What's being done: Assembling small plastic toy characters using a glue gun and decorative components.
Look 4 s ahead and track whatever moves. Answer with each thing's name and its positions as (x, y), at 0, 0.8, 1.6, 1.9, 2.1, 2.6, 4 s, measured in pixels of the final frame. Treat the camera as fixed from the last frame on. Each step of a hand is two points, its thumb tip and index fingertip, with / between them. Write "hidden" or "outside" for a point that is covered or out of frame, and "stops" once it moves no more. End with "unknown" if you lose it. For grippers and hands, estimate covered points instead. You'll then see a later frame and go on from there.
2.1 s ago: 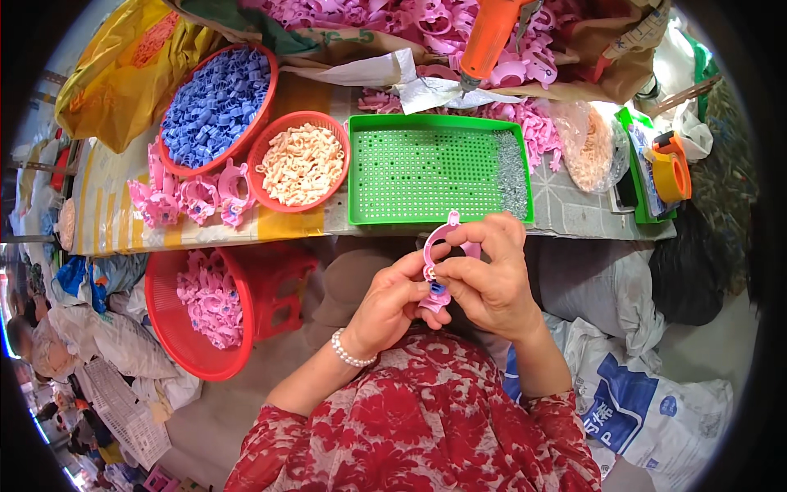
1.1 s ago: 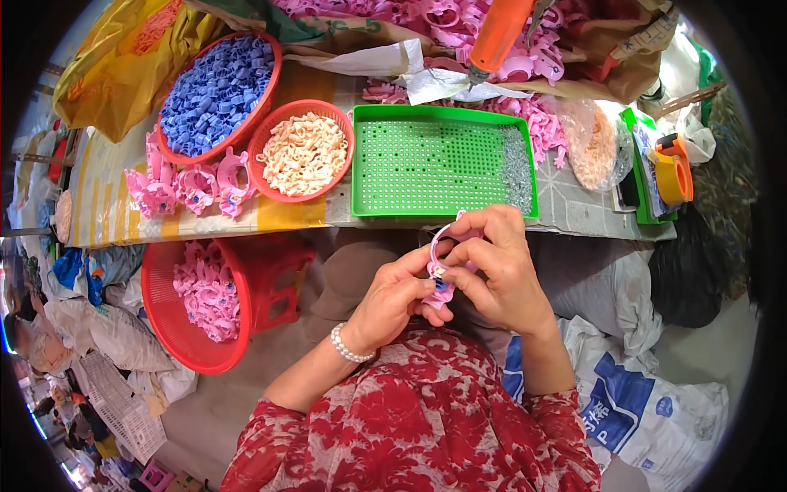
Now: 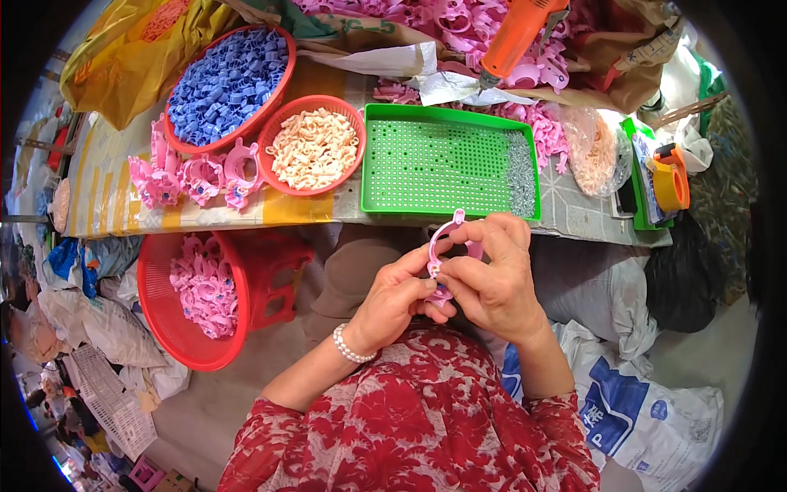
pink ring-shaped toy shell: (440, 260) (441, 268) (444, 258) (458, 254) (442, 255) (440, 258) (445, 267)
left hand: (433, 281)/(449, 244) (430, 285)/(453, 259) (431, 281)/(449, 248) (437, 274)/(455, 245) (432, 270)/(440, 249) (428, 267)/(439, 251) (433, 278)/(445, 261)
right hand: (452, 274)/(459, 272) (458, 281)/(453, 273) (455, 271)/(457, 255) (485, 254)/(505, 225) (514, 234)/(527, 215) (602, 163)/(601, 159) (594, 168)/(597, 164)

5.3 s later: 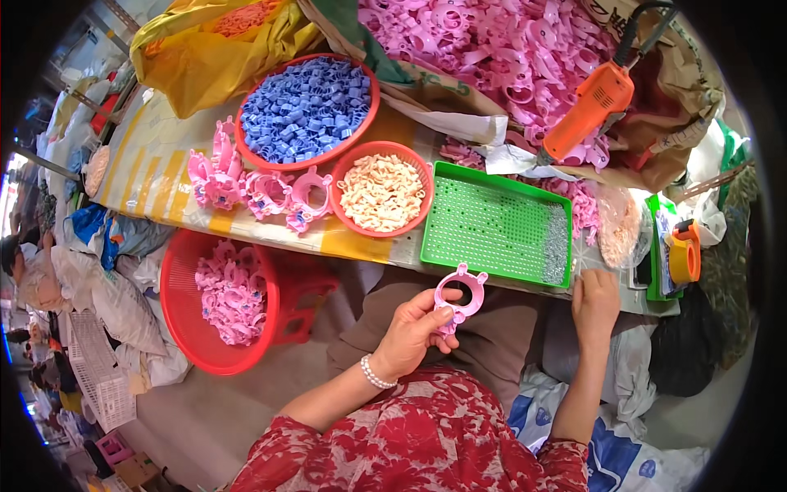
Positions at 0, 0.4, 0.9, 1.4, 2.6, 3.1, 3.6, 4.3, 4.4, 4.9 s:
pink ring-shaped toy shell: (457, 299) (429, 291) (415, 290) (422, 289) (442, 278) (451, 282) (456, 287) stops
left hand: (448, 308)/(459, 294) (417, 303)/(431, 287) (404, 303)/(417, 286) (411, 301)/(423, 285) (444, 315)/(443, 276) (458, 318)/(452, 276) (460, 323)/(457, 281) (455, 317)/(454, 285) stops
right hand: (583, 279)/(585, 276) (452, 202)/(452, 191) (416, 183)/(416, 181) (408, 187)/(408, 188) (466, 299)/(469, 291) (468, 297)/(471, 304) (472, 301)/(475, 308) (468, 302)/(477, 309) (467, 303)/(476, 310) (500, 293)/(496, 294)

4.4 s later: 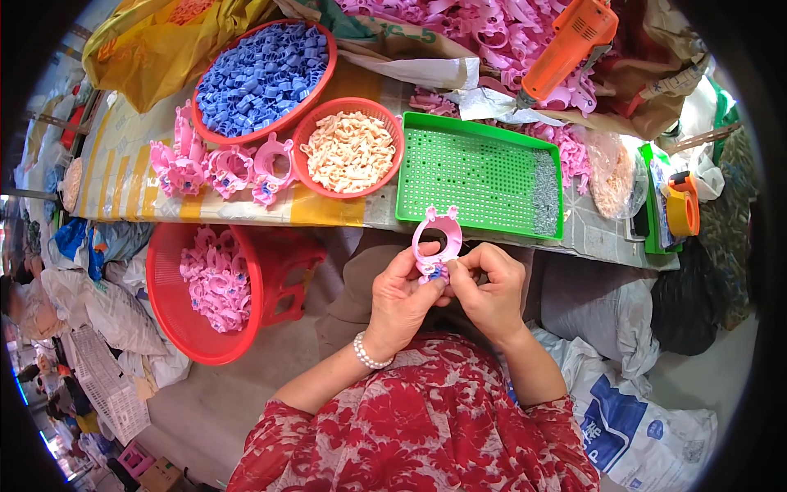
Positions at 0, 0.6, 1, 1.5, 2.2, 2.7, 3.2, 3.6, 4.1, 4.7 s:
pink ring-shaped toy shell: (435, 247) (439, 245) (448, 250) (449, 253) (452, 252) (440, 250) (443, 258) (447, 264) (450, 260) (456, 262)
small cream plastic piece: (444, 263) (450, 261) (456, 268) (455, 271) (457, 272) (446, 273) (448, 276) (450, 278) (453, 281) (454, 284)
right hand: (453, 262)/(464, 270) (489, 249)/(484, 250) (475, 265)/(473, 257) (471, 277)/(467, 268) (469, 276)/(472, 267) (463, 277)/(464, 268) (464, 280)/(457, 268) (464, 285)/(452, 273) (465, 275)/(485, 227) (456, 281)/(473, 240)

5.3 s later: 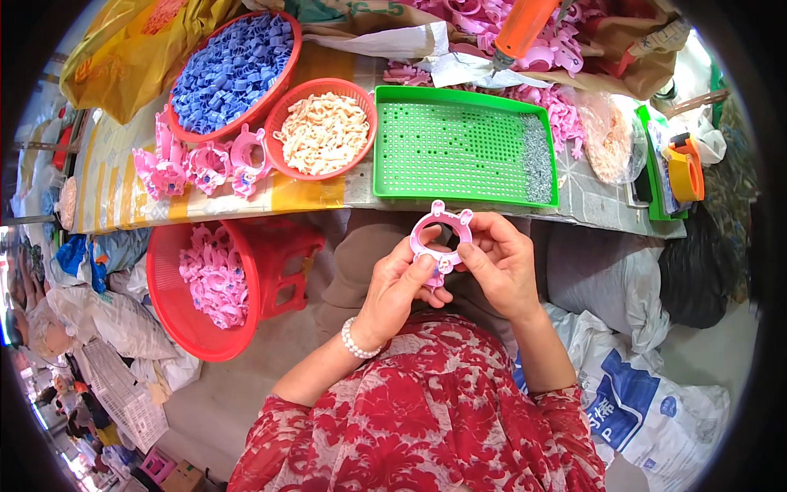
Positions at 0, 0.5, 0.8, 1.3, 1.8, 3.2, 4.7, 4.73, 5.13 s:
pink ring-shaped toy shell: (440, 244) (432, 244) (446, 241) (450, 235) (449, 235) (443, 257) (447, 261) (452, 260) (458, 248)
small pink flower-shaped knob: hidden hidden hidden hidden hidden (498, 260) (480, 281) (481, 281) (488, 254)
left hand: (430, 254)/(437, 230) (437, 257)/(433, 229) (448, 252)/(442, 220) (453, 249)/(452, 225) (447, 247)/(458, 221) (437, 277)/(458, 227) (439, 269)/(467, 248) (438, 265)/(467, 251) (457, 261)/(468, 244)
right hand: (463, 246)/(461, 219) (460, 246)/(462, 228) (470, 249)/(472, 231) (567, 190)/(567, 176) (585, 163)/(584, 153) (487, 265)/(495, 262) (478, 300)/(485, 289) (477, 299)/(484, 289) (480, 272)/(486, 270)

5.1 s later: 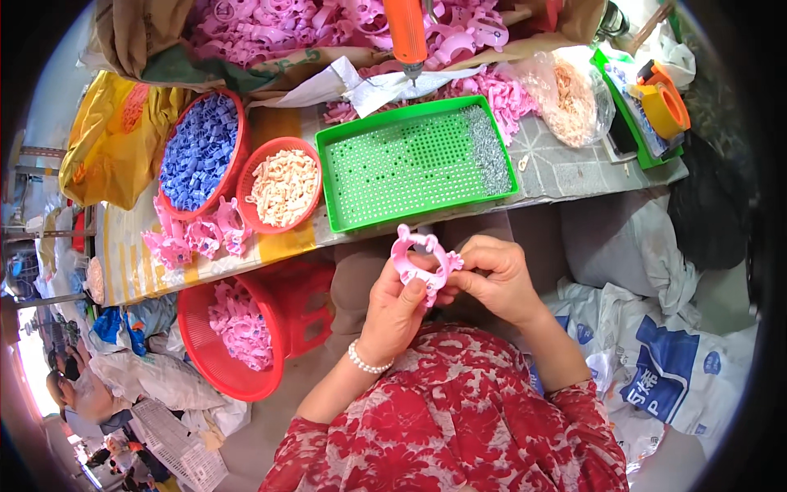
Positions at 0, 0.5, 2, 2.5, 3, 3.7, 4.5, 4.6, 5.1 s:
pink ring-shaped toy shell: (419, 263) (403, 260) (390, 235) (400, 236) (400, 232) (399, 225) stops
orange electric screwdriver: (406, 27) (406, 27) (449, 5) (468, 39) (489, 53) (509, 47) (465, 194) stops
small cream plastic piece: hidden hidden (404, 257) hidden hidden (413, 247) stops
small pink flower-shaped knob: (454, 261) (430, 249) hidden hidden hidden hidden hidden hidden hidden
left hand: (415, 276)/(430, 256) (402, 271)/(408, 259) (397, 264)/(395, 237) (409, 262)/(406, 241) unknown
right hand: (449, 280)/(455, 276) (428, 270)/(443, 235) (449, 38)/(444, 13) (436, 61)/(445, 57) (454, 65)/(465, 64) (481, 63)/(483, 55) (467, 290)/(436, 191) (457, 279)/(433, 187) (429, 278)/(429, 193)

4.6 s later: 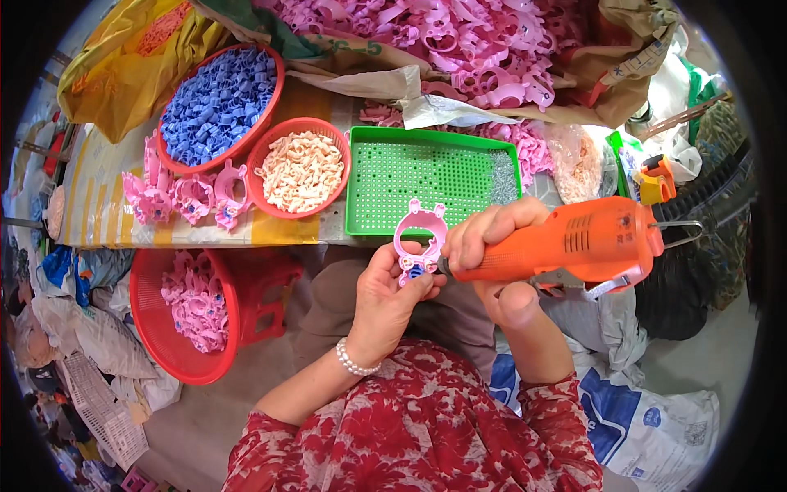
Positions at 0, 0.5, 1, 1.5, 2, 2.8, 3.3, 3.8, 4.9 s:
pink ring-shaped toy shell: (419, 241) (419, 243) (414, 244) (405, 247) (424, 258) (436, 261) (444, 257) (435, 260) (441, 274)
orange electric screwdriver: (557, 244) (545, 242) (532, 245) (611, 183) (556, 157) (561, 160) (579, 251) (545, 262) (589, 187)
left hand: (429, 273)/(421, 245) (430, 273)/(423, 246) (428, 274)/(418, 250) (415, 279)/(408, 248) (418, 280)/(421, 256) (434, 291)/(433, 260) (448, 285)/(442, 257) (439, 278)/(442, 256) (433, 290)/(436, 268)
right hand: (530, 311)/(496, 224) (492, 306)/(485, 226) (462, 296)/(468, 233) (571, 198)/(559, 171) (521, 157)/(528, 151) (529, 161)/(529, 152) (565, 323)/(529, 231) (514, 326)/(493, 243) (551, 215)/(534, 173)

